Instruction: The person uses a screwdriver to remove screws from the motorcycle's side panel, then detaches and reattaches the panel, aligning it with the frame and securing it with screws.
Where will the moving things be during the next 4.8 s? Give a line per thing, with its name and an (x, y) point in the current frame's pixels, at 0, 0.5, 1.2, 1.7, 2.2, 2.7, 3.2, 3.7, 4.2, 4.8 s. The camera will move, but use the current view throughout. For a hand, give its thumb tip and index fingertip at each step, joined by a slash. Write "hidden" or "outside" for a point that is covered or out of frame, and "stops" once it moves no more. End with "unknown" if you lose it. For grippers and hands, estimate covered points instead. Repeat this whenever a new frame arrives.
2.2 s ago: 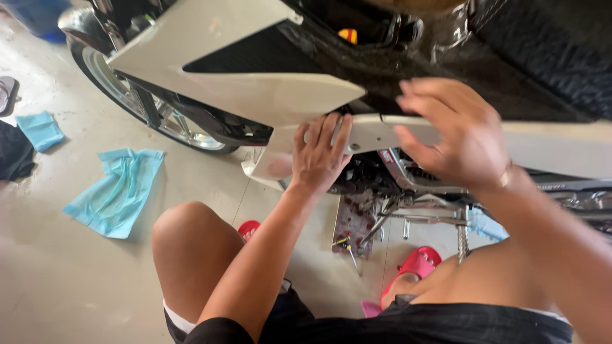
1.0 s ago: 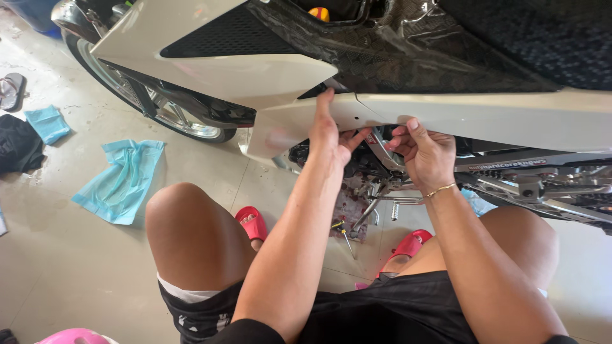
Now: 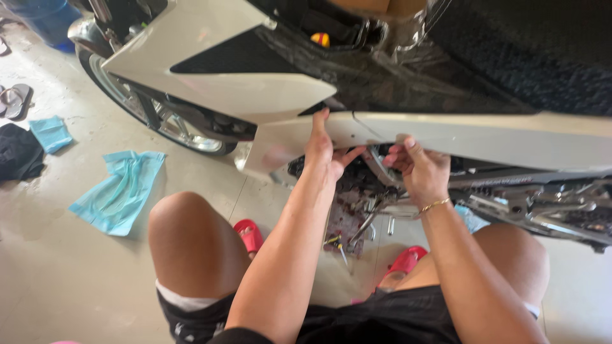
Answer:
white motorcycle side fairing panel with black insert: (239, 89) (246, 95) (251, 107) (254, 115) stops
left hand: (325, 108)/(340, 120) (328, 128)/(342, 149) (246, 59)/(182, 18) (248, 61)/(192, 33) (247, 58)/(190, 31) (249, 58)/(190, 32) (248, 58)/(190, 29) (244, 57)/(233, 24) (263, 53)/(267, 13) (267, 50)/(269, 9)
right hand: (410, 139)/(403, 140) (388, 164)/(381, 166) (300, 13)/(304, 16) (295, 57)/(318, 57) (294, 59)/(314, 59) (291, 61)/(312, 59) (293, 61)/(311, 59) (298, 57)/(296, 44) (289, 75)/(300, 42) outside/(368, 7)

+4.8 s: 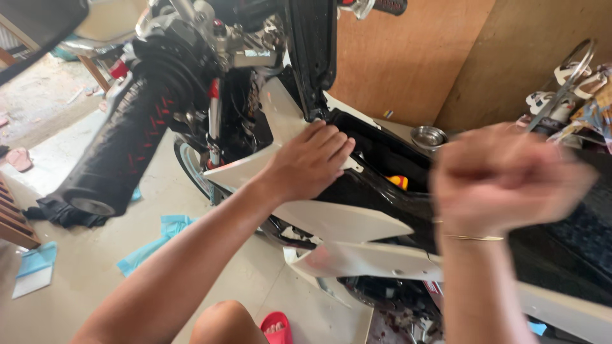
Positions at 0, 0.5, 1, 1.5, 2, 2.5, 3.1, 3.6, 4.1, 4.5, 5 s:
white motorcycle side fairing panel with black insert: (311, 211) (306, 209) (309, 212) (308, 214) (304, 212) (320, 209) (325, 203) (317, 205) (311, 208) stops
left hand: (341, 171)/(351, 141) (341, 168)/(350, 141) (343, 171)/(349, 141) (334, 168)/(347, 142) (332, 183)/(323, 177) (334, 178)/(322, 150) (336, 174)/(333, 147) (310, 181)/(275, 139) (305, 184)/(261, 143) stops
right hand: (479, 144)/(462, 181) (362, 188)/(375, 202) (374, 175)/(369, 153) (363, 179)/(368, 164) (361, 176)/(362, 162) (352, 189)/(371, 175) (345, 186)/(373, 181) (351, 182)/(370, 170) (350, 185)/(372, 178) stops

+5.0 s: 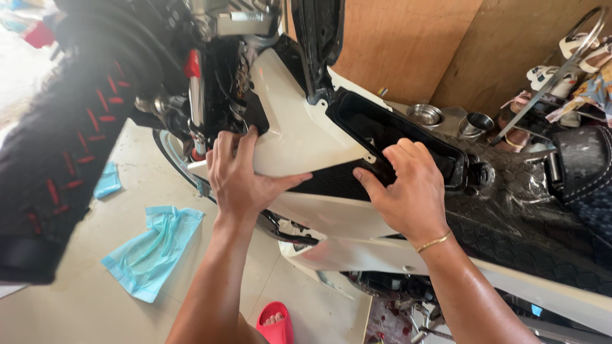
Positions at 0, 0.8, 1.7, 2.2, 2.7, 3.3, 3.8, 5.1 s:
right hand: (357, 173)/(385, 163) (366, 175)/(381, 166) (364, 173)/(379, 163) (361, 169)/(379, 155) (369, 169)/(382, 161) (376, 171)/(388, 173) (374, 169)/(388, 161) (370, 170)/(382, 169)

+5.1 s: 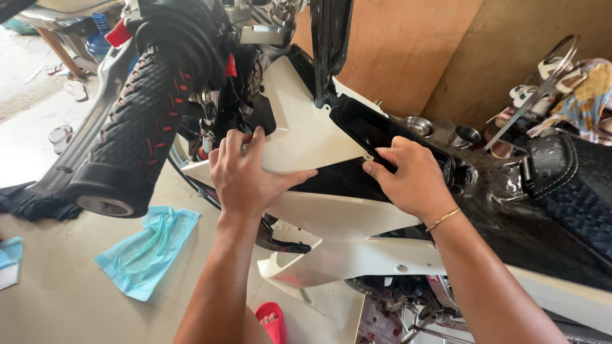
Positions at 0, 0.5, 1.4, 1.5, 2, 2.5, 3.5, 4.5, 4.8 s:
left hand: (310, 174)/(261, 133) (312, 172)/(262, 132) (311, 175)/(262, 134) (311, 173)/(262, 132) (255, 194)/(229, 192) (274, 196)/(286, 198) (275, 193)/(280, 190) (321, 169)/(280, 132) (322, 170)/(278, 131)
right hand: (367, 167)/(378, 166) (363, 168)/(378, 165) (371, 173)/(377, 160) (371, 172)/(377, 163) (372, 172)/(377, 158) (372, 171)/(375, 158) (371, 174)/(375, 164) (378, 185)/(390, 159) (382, 185)/(388, 169)

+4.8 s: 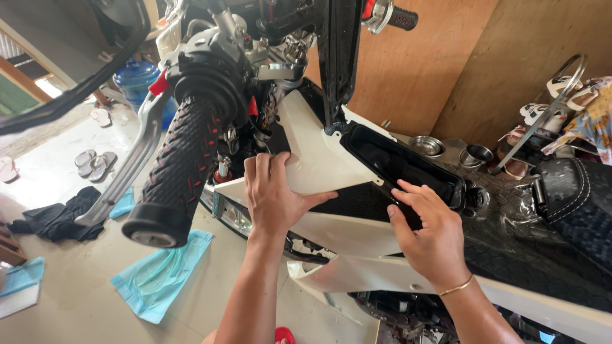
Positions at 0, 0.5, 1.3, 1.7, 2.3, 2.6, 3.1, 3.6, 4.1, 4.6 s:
left hand: (332, 193)/(289, 157) (333, 190)/(294, 161) (331, 185)/(290, 157) (332, 183)/(291, 158) (326, 182)/(286, 156) (331, 186)/(288, 158) (331, 190)/(291, 161) stops
right hand: (391, 208)/(396, 192) (389, 200)/(391, 188) (479, 190)/(456, 212) (438, 196)/(408, 214) (407, 191)/(405, 209) (536, 176)/(506, 198) (381, 204)/(387, 174) (381, 204)/(388, 177) (384, 203)/(387, 176) (387, 200)/(385, 174)

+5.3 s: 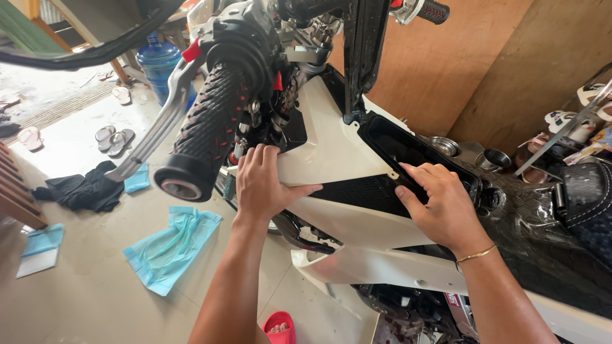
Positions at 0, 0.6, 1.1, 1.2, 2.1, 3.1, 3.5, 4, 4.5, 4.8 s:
left hand: (321, 185)/(280, 151) (317, 188)/(277, 161) (315, 192)/(278, 161) (317, 194)/(282, 161) (315, 188)/(278, 159) (333, 185)/(295, 144) (337, 182)/(298, 149) (335, 181)/(296, 152) stops
right hand: (399, 191)/(401, 166) (399, 192)/(402, 168) (360, 138)/(385, 115) (351, 132)/(372, 109) (384, 181)/(392, 168) (394, 190)/(391, 159) (401, 183)/(385, 154) (395, 182)/(376, 149) (390, 183)/(394, 146) (392, 183)/(399, 149)

